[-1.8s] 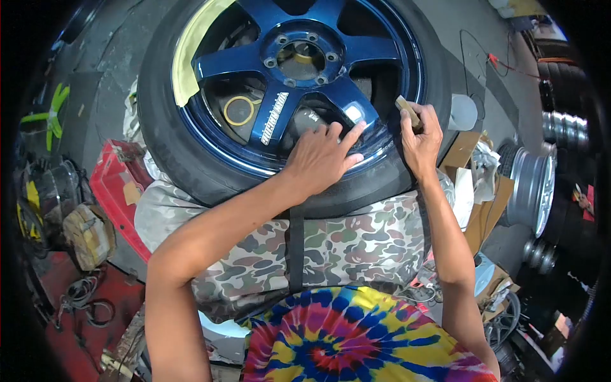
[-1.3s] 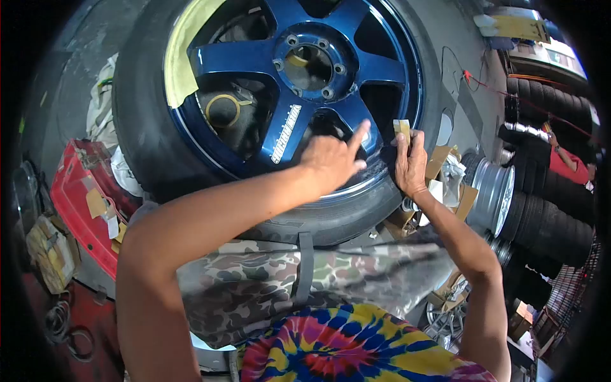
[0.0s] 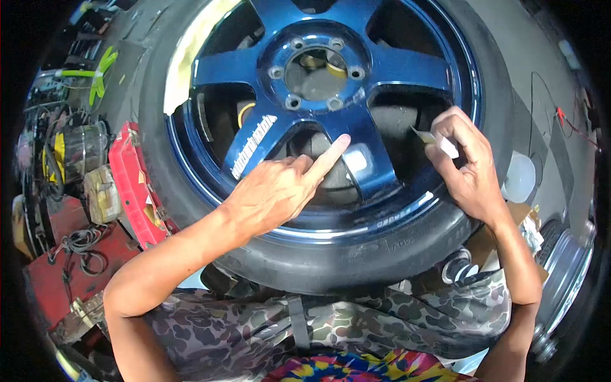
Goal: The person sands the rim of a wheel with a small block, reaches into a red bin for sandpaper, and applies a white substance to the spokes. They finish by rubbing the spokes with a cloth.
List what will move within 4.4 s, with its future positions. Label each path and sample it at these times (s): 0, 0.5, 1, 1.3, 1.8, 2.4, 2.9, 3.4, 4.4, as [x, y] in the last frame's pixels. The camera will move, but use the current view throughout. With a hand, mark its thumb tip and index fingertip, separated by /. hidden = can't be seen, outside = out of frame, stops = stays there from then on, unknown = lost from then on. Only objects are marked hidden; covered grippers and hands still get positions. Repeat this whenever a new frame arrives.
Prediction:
small folded piece of sandpaper: [436, 141] [423, 144] [408, 140] [405, 139] [381, 163] [369, 172] [361, 159] [359, 161] [355, 172]
left hand: [311, 180]/[341, 134] [306, 179]/[347, 137] [310, 182]/[354, 155] [307, 175]/[344, 142] [300, 165]/[333, 132] [267, 43]/[252, 37] [270, 35]/[247, 53] stops
right hand: [434, 144]/[443, 140] [418, 151]/[409, 127] [412, 153]/[402, 130] [413, 152]/[402, 129] [396, 180]/[381, 159] [380, 189]/[355, 165] [379, 183]/[352, 156] [376, 179]/[352, 153] [376, 188]/[349, 166]

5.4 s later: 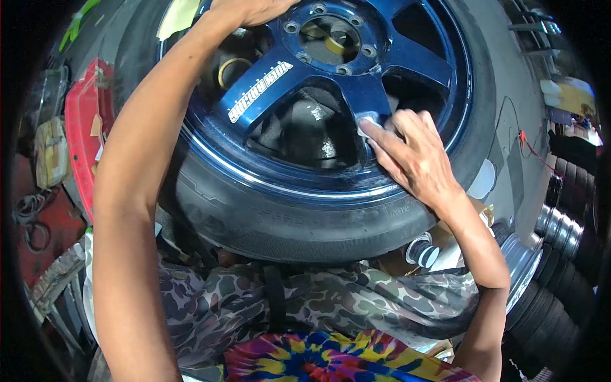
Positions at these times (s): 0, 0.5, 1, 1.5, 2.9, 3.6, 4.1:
small folded piece of sandpaper: [368, 129] [363, 144] [385, 183] [369, 150] [361, 138] [353, 126] [362, 139]
right hand: [380, 151]/[368, 119] [370, 166]/[367, 134] [382, 188]/[383, 158] [368, 172]/[372, 138] [364, 156]/[363, 124] [358, 150]/[356, 118] [368, 158]/[366, 129]

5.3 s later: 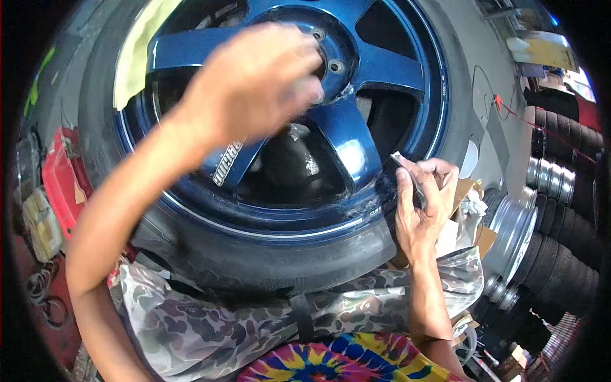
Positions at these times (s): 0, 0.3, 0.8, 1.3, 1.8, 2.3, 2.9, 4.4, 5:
small folded piece of sandpaper: [405, 169] [420, 166] [417, 165] [416, 167] [421, 168] [421, 171] [415, 172] [359, 172] [358, 168]
left hand: [305, 83]/[317, 52] [358, 262]/[371, 202] [344, 202]/[349, 152] [338, 212]/[351, 167] [340, 208]/[349, 164] [332, 184]/[337, 136] [344, 209]/[352, 166] [257, 38]/[249, 23] [259, 42]/[249, 12]
right hand: [402, 170]/[407, 153] [413, 162]/[415, 156] [412, 160]/[414, 166] [411, 159]/[415, 166] [417, 159]/[420, 165] [408, 160]/[413, 155] [402, 162]/[408, 154] [364, 183]/[356, 156] [363, 179]/[355, 153]

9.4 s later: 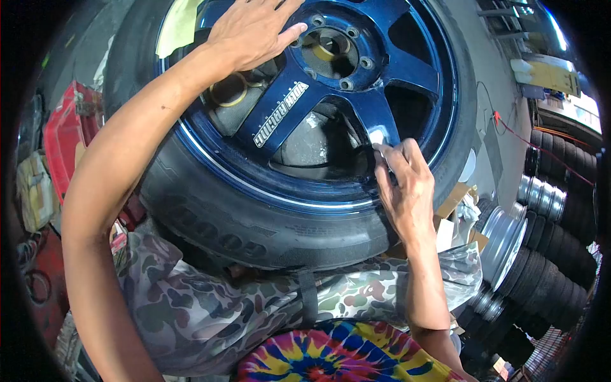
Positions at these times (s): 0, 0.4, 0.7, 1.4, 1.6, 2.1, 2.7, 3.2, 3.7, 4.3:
small folded piece of sandpaper: [382, 156] [429, 167] [445, 175] [420, 163] [402, 154] [391, 149] [396, 147] [379, 148] stops
left hand: [301, 26]/outside [298, 24]/outside [322, 52]/[324, 21] [369, 168]/[382, 114] [366, 192]/[384, 144] [359, 160]/[376, 118] [369, 177]/[384, 142] [332, 74]/[329, 35] [321, 47]/[314, 15] [320, 17]/[283, 17]
right hand: [382, 167]/[382, 145] [424, 159]/[428, 153] [438, 164]/[444, 168] [416, 165]/[420, 157] [402, 165]/[406, 145] [393, 162]/[397, 142] [396, 158]/[400, 140] [381, 160]/[382, 139] stops

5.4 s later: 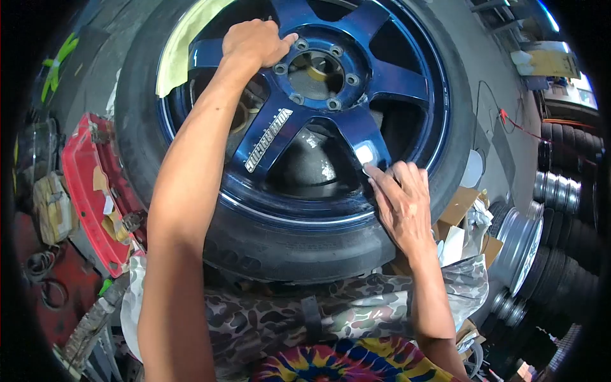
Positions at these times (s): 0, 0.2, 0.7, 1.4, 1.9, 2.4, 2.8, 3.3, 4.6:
small folded piece of sandpaper: [367, 171] [363, 167] [370, 166] [369, 168] [371, 165] [368, 171] [366, 168] [368, 164] [363, 155]

